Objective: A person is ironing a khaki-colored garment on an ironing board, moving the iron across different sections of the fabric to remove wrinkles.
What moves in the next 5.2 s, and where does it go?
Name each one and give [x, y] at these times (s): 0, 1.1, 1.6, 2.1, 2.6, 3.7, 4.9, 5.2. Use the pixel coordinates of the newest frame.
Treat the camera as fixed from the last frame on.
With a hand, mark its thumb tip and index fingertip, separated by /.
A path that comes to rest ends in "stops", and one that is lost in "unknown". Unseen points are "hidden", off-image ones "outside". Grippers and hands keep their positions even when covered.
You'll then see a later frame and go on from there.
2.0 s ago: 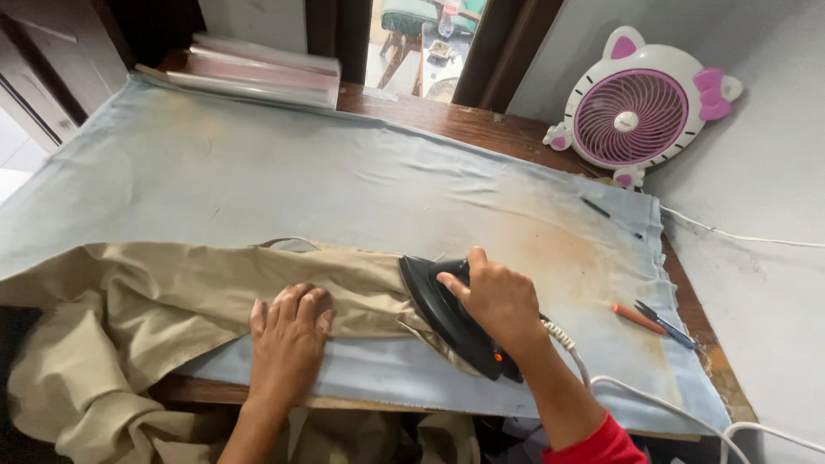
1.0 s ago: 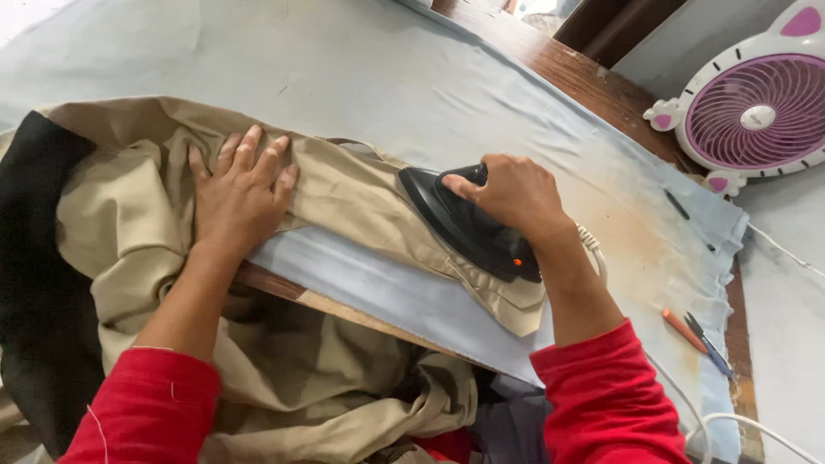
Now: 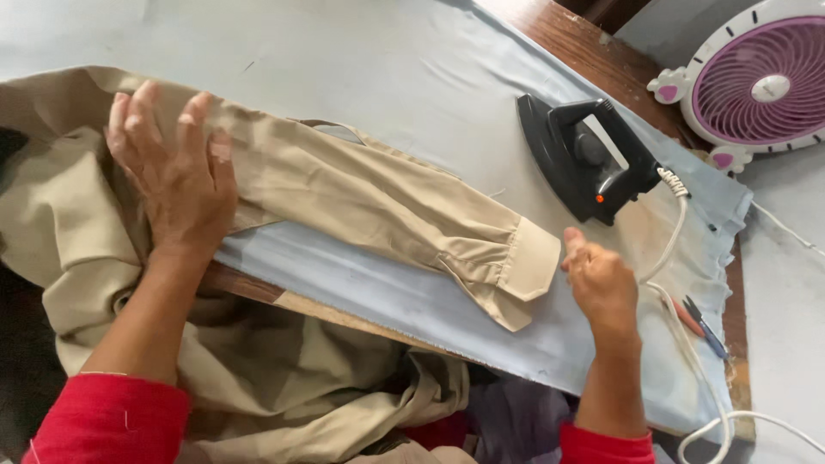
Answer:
black electric iron: [586, 157] [586, 157] [586, 157] [586, 157] [586, 157] [488, 275] [373, 237] [436, 259]
khaki long-sleeved shirt: [148, 206] [215, 194] [214, 189] [220, 233] [197, 251] stops
left hand: [216, 141]/[207, 108] [296, 256]/[287, 234] [276, 298]/[280, 240] [457, 308]/[473, 248] [442, 316]/[449, 274] [247, 230]/[261, 193] [190, 190]/[194, 143] [197, 191]/[197, 144]
right hand: [573, 243]/[565, 279] [564, 269]/[565, 272] [582, 262]/[583, 297] [518, 242]/[548, 207] [554, 208]/[563, 186] [483, 262]/[523, 253] [344, 216]/[399, 200] [396, 241]/[450, 221]

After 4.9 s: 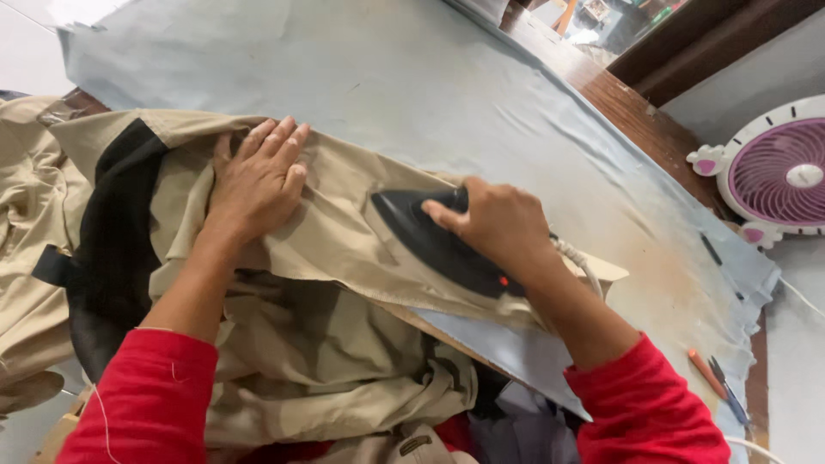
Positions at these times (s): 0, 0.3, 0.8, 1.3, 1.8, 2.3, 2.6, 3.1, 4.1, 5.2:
black electric iron: [445, 242] [500, 271] [559, 276] [569, 265] [556, 262] [546, 258] [517, 245] [449, 226] [402, 219] [560, 256]
khaki long-sleeved shirt: [277, 238] [277, 238] [277, 238] [277, 238] [277, 238] [277, 238] [304, 250] [281, 238] [284, 241] [296, 243]
left hand: [299, 176]/[306, 138] [304, 177]/[308, 139] [468, 258]/[469, 219] [446, 246]/[448, 213] [439, 233]/[442, 204] [434, 230]/[443, 202] [407, 200]/[410, 176] [309, 151]/[293, 134] [307, 145]/[273, 106] [304, 145]/[274, 107]
right hand: [430, 218]/[473, 213] [472, 247]/[516, 239] [560, 234]/[595, 248] [569, 256]/[592, 245] [561, 264]/[589, 250] [550, 260]/[595, 256] [515, 235]/[555, 233] [433, 204]/[481, 204] [395, 197]/[442, 187] [567, 234]/[608, 242]

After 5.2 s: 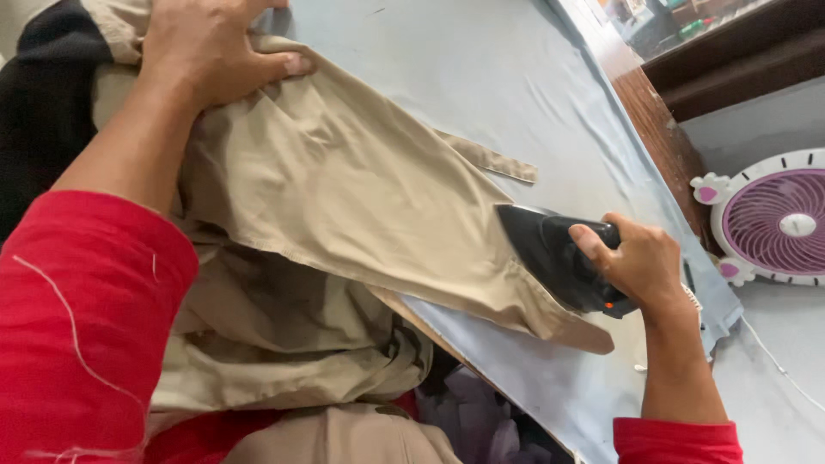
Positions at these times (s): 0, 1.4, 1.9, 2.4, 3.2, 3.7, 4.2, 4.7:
black electric iron: [565, 260] [552, 248] [559, 249] [567, 273] [558, 283] [566, 275] [577, 233] [484, 254]
khaki long-sleeved shirt: [277, 187] hidden hidden [272, 194] hidden hidden [261, 200] [274, 205]
right hand: [580, 239]/[619, 256] [572, 214]/[615, 251] [583, 200]/[612, 245] [595, 241]/[624, 278] [581, 259]/[609, 282] [597, 243]/[631, 286] [604, 191]/[615, 228] [515, 240]/[550, 242]

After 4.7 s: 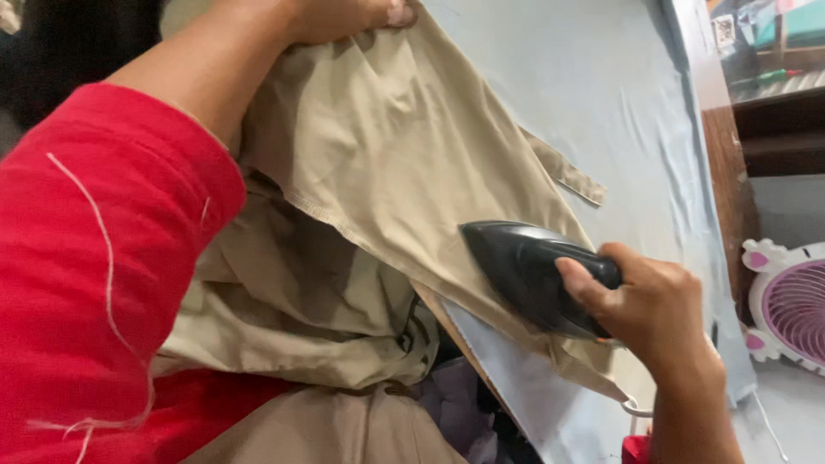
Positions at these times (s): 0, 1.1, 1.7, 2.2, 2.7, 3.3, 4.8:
black electric iron: [538, 277] [514, 197] [561, 174] [479, 92] [493, 145] [501, 197] [627, 304]
khaki long-sleeved shirt: [329, 168] hidden [356, 160] [356, 160] [356, 160] [333, 159] [334, 153]
right hand: [580, 273]/[617, 284] [536, 160]/[586, 186] [582, 123]/[616, 173] outside/[529, 41] [492, 59]/[545, 123] [507, 169]/[561, 190] [665, 265]/[676, 281]

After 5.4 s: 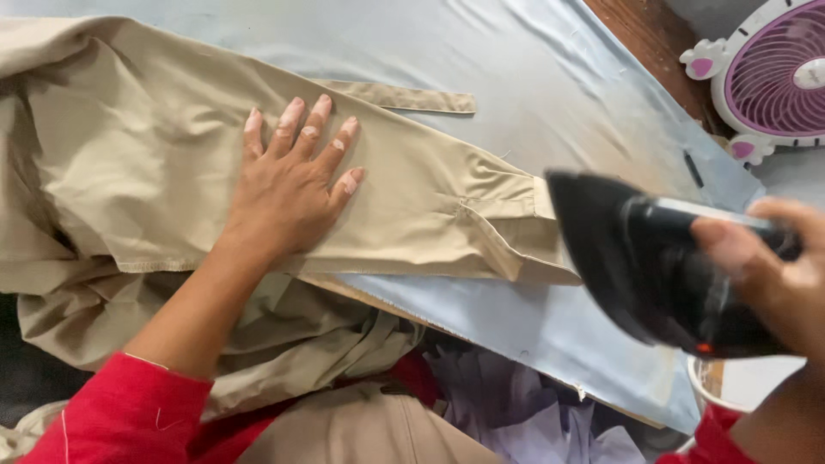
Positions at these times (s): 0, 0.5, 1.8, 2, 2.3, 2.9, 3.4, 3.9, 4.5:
black electric iron: [664, 268] [588, 286] [505, 256] [505, 281] [549, 216] [623, 204] [625, 160] [646, 159] [633, 154]
left hand: [361, 181]/[355, 128] [346, 172]/[345, 115] [311, 142]/[321, 98] [307, 142]/[318, 98] [297, 129]/[307, 89] [293, 129]/[303, 90] [294, 130]/[304, 87] [300, 134]/[307, 87] [302, 133]/[305, 89]
right hand: [697, 230]/[716, 256] [595, 268]/[626, 274] [505, 247]/[547, 244] [500, 272]/[553, 278] [547, 182]/[586, 180] [627, 146]/[666, 154] [642, 107]/[685, 91] [541, 239]/[557, 202] [628, 107]/[665, 129]

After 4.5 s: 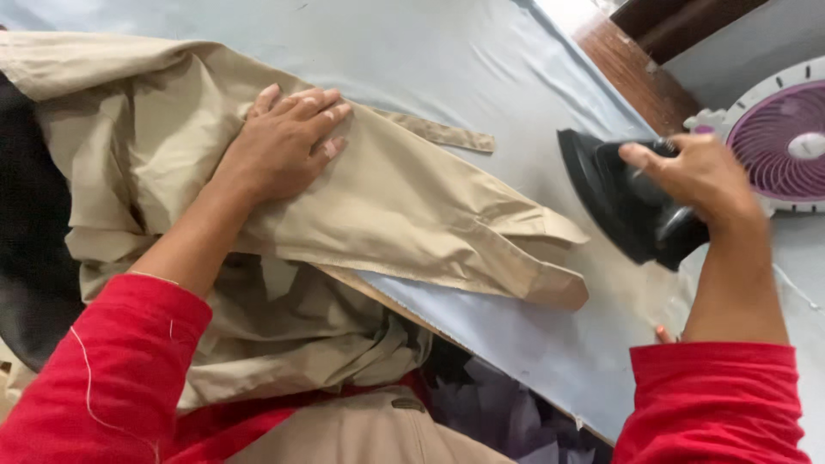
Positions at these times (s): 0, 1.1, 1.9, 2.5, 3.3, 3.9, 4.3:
black electric iron: [632, 197] [527, 216] [524, 218] [522, 202] [463, 166] [487, 124] [461, 134]
left hand: [342, 148]/[350, 113] [339, 149]/[349, 112] [341, 145]/[351, 110] [339, 145]/[346, 105] [300, 121]/[300, 92] [297, 123]/[292, 90] [294, 123]/[291, 88]
right hand: [627, 154]/[660, 177] [529, 182]/[559, 186] [532, 190]/[556, 194] [515, 173]/[551, 192] [453, 125]/[503, 155] [473, 87]/[526, 101] [463, 102]/[500, 98]

